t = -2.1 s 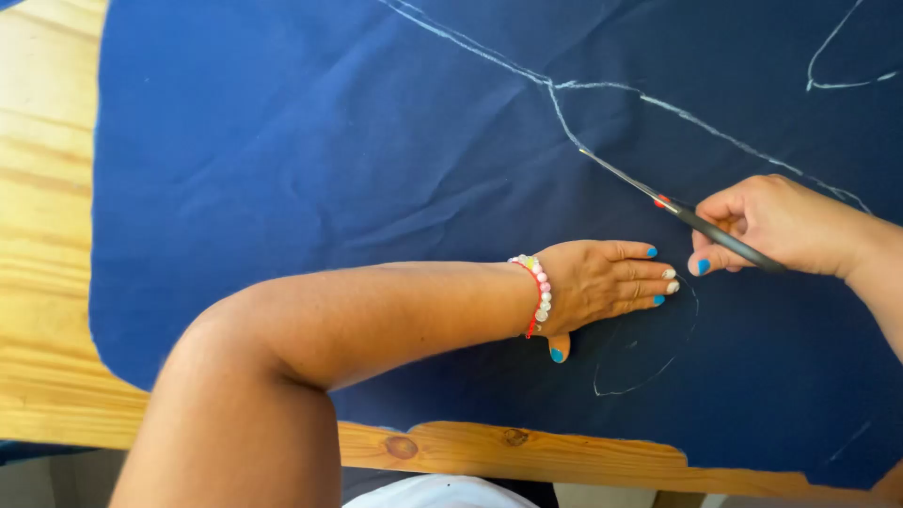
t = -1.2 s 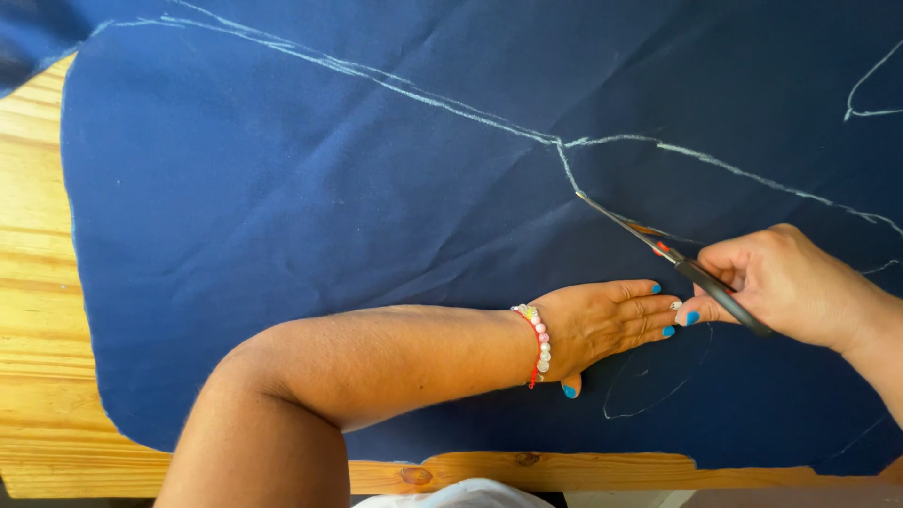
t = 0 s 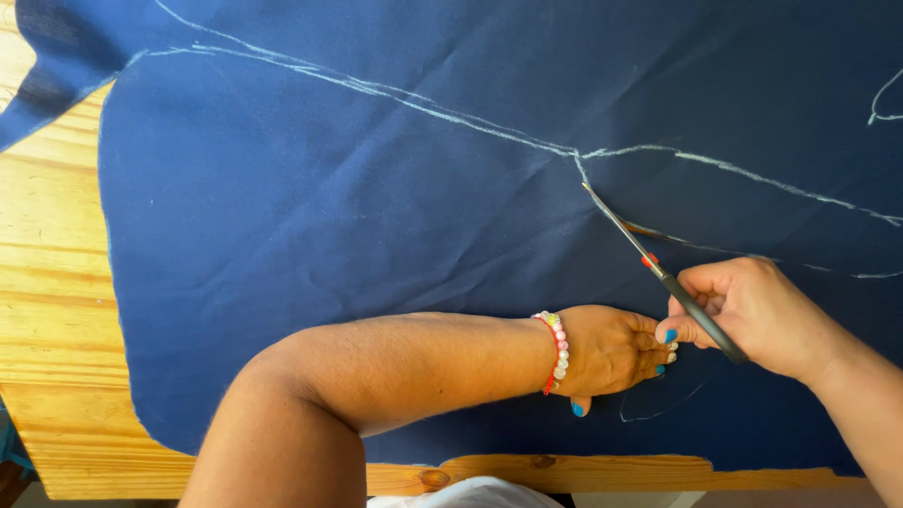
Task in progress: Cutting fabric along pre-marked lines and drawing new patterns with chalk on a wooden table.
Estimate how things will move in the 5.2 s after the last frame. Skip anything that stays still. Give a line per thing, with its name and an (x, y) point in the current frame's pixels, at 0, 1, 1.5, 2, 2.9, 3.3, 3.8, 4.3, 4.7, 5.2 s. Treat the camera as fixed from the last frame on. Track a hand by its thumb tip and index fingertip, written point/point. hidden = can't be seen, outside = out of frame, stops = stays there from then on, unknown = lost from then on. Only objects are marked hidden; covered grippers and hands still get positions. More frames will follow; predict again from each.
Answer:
scissors with black and red handles: (657, 270) (639, 272) (631, 270) (625, 268) (620, 269) (627, 263) (681, 228) (704, 179) (704, 178) (685, 196)
left hand: (584, 411)/(659, 373) (590, 400)/(654, 362) (585, 399)/(628, 389) (583, 390)/(603, 386) (600, 383)/(609, 383) (603, 382)/(609, 385) (613, 392)/(710, 345) (621, 374)/(697, 305) stops
right hand: (657, 333)/(681, 332) (626, 339)/(643, 337) (621, 335)/(632, 338) (610, 331)/(622, 333) (603, 333)/(619, 335) (614, 328)/(633, 336) (691, 305)/(711, 286) (734, 244)/(797, 195) (735, 245)/(793, 203) (712, 272)/(745, 235)

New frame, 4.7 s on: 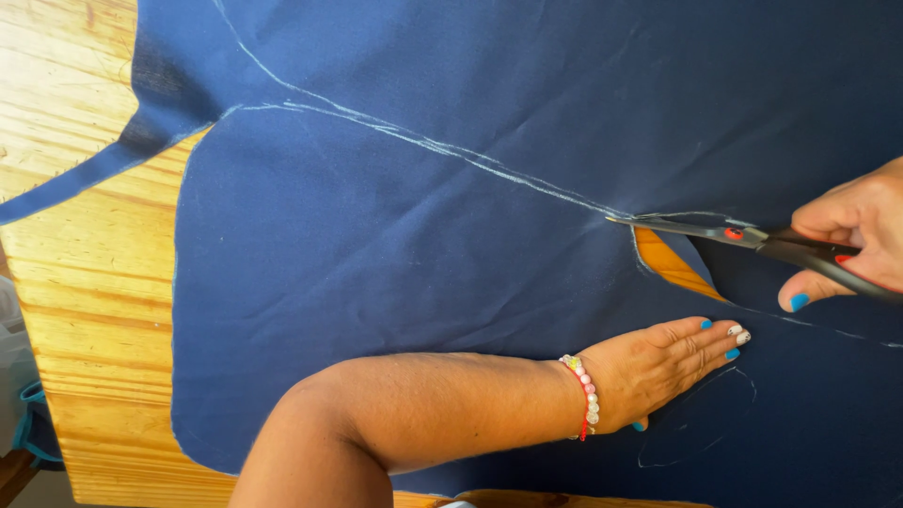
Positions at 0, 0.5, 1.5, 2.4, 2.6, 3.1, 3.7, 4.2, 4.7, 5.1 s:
scissors with black and red handles: (748, 237) (726, 252) (712, 248) (696, 242) (695, 241) (686, 234) (675, 229) (663, 223) (654, 220) (648, 217)
right hand: (776, 308)/(839, 273) (750, 331)/(786, 298) (728, 324)/(776, 295) (715, 310)/(757, 290) (714, 313)/(767, 292) (703, 303)/(759, 286) (693, 303)/(746, 285) (678, 298)/(723, 280) (671, 301)/(731, 273) (668, 291)/(728, 268)

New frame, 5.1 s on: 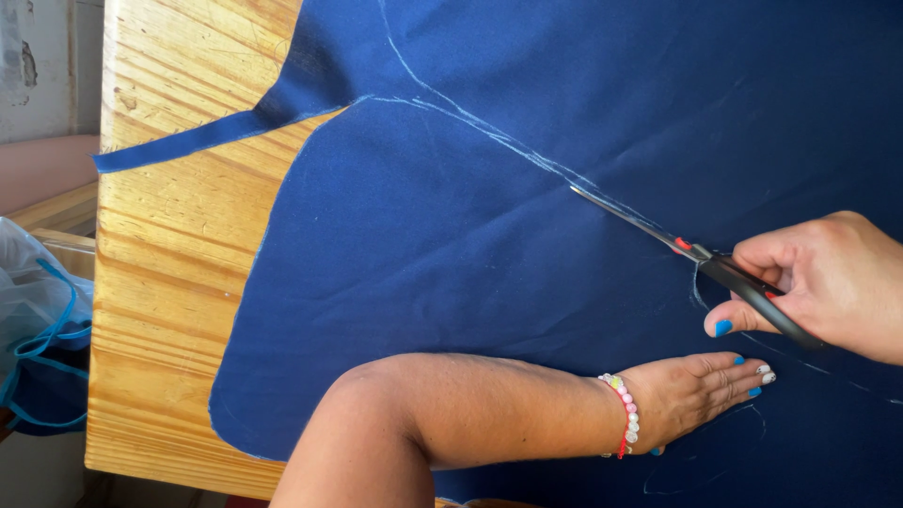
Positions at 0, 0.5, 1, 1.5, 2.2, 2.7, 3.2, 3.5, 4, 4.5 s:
scissors with black and red handles: (694, 253) (683, 248) (673, 242) (670, 235) (660, 222) (655, 213) (644, 205) (641, 200) (636, 193) (634, 186)
left hand: (673, 439)/(756, 396) (667, 445)/(761, 395) (670, 444)/(757, 397) (681, 432)/(757, 395) (670, 446)/(759, 397) (677, 439)/(759, 398) (686, 428)/(759, 398) (690, 429)/(759, 399) (699, 425)/(759, 403) (713, 417)/(766, 402)
right hand: (707, 325)/(767, 310) (694, 326)/(757, 307) (685, 323)/(736, 306) (681, 317)/(730, 299) (673, 304)/(732, 282) (668, 296)/(731, 273) (658, 289)/(719, 267) (654, 282)/(718, 262) (653, 276)/(709, 254) (653, 273)/(710, 244)

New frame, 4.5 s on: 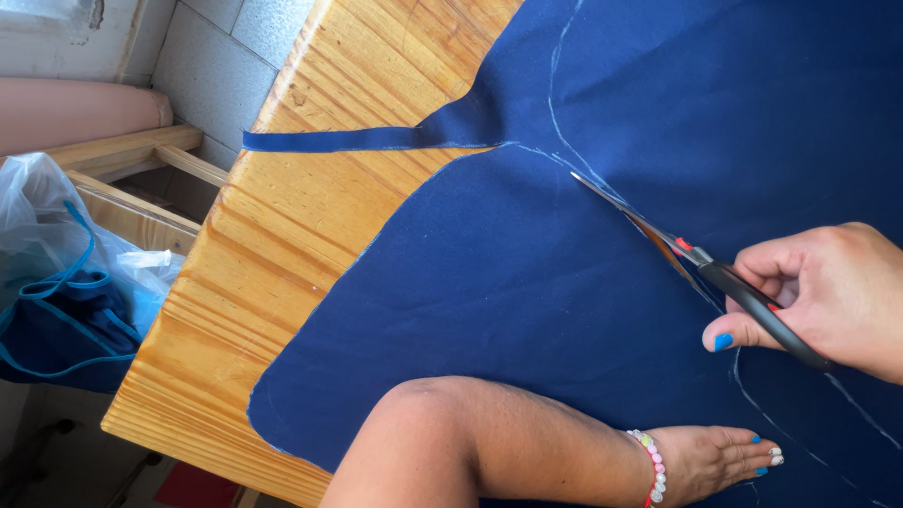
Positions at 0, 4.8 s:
left hand: (712, 482)/(762, 476) outside/(757, 474)
right hand: (701, 338)/(757, 323) outside/(826, 467)

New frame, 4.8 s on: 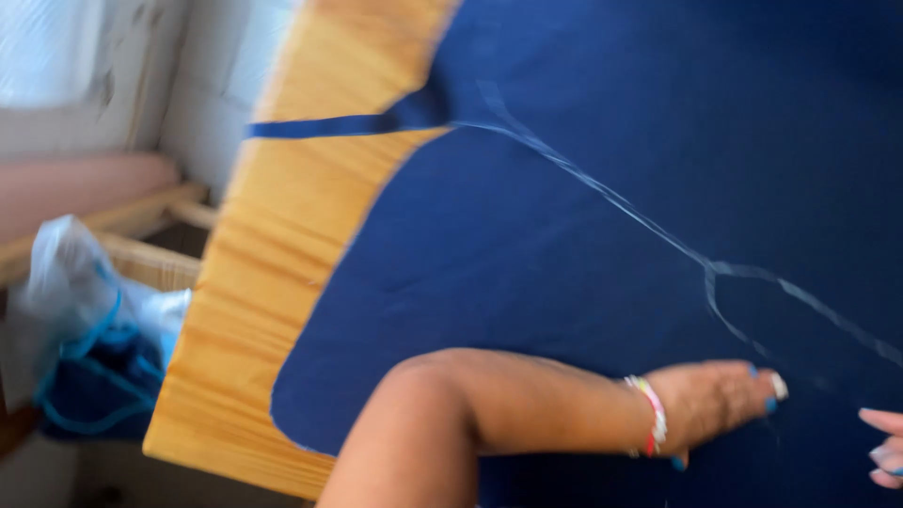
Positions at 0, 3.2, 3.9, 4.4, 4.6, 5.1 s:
small light blue tailor's chalk: hidden outside outside outside outside (841, 471)
left hand: (678, 465)/(770, 404) outside outside outside outside outside/(770, 462)
right hand: (877, 461)/(857, 406) outside outside outside outside (842, 469)/(852, 473)

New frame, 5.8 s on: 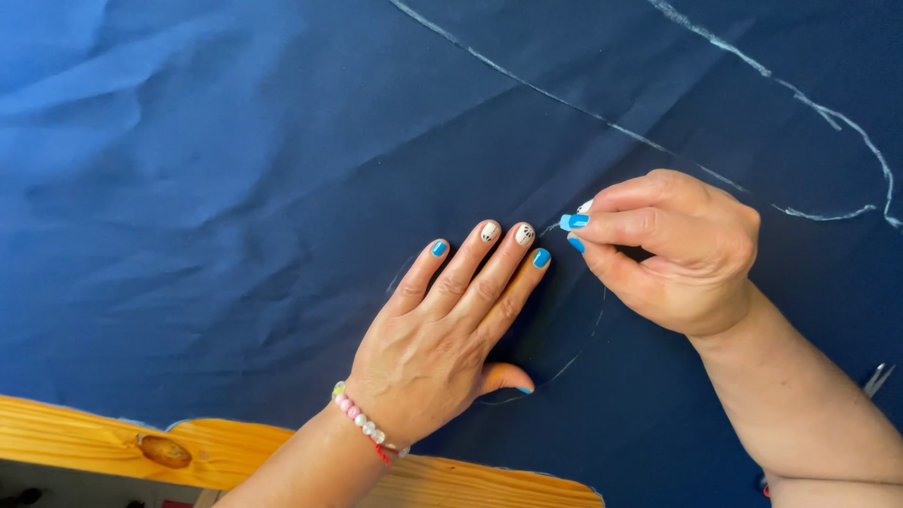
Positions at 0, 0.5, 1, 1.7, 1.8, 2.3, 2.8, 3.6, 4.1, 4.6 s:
small light blue tailor's chalk: (567, 223) (563, 224) (573, 215) (572, 207) (582, 205) (586, 191) (577, 201) (597, 167) (609, 146) (620, 127)
right hand: (576, 224)/(582, 230) (571, 224)/(580, 235) (580, 213)/(589, 226) (579, 204)/(585, 216) (590, 202)/(596, 212) (596, 194)/(600, 201) (583, 201)/(590, 210) (607, 169)/(614, 176) (616, 146)/(625, 153) (626, 127)/(637, 134)

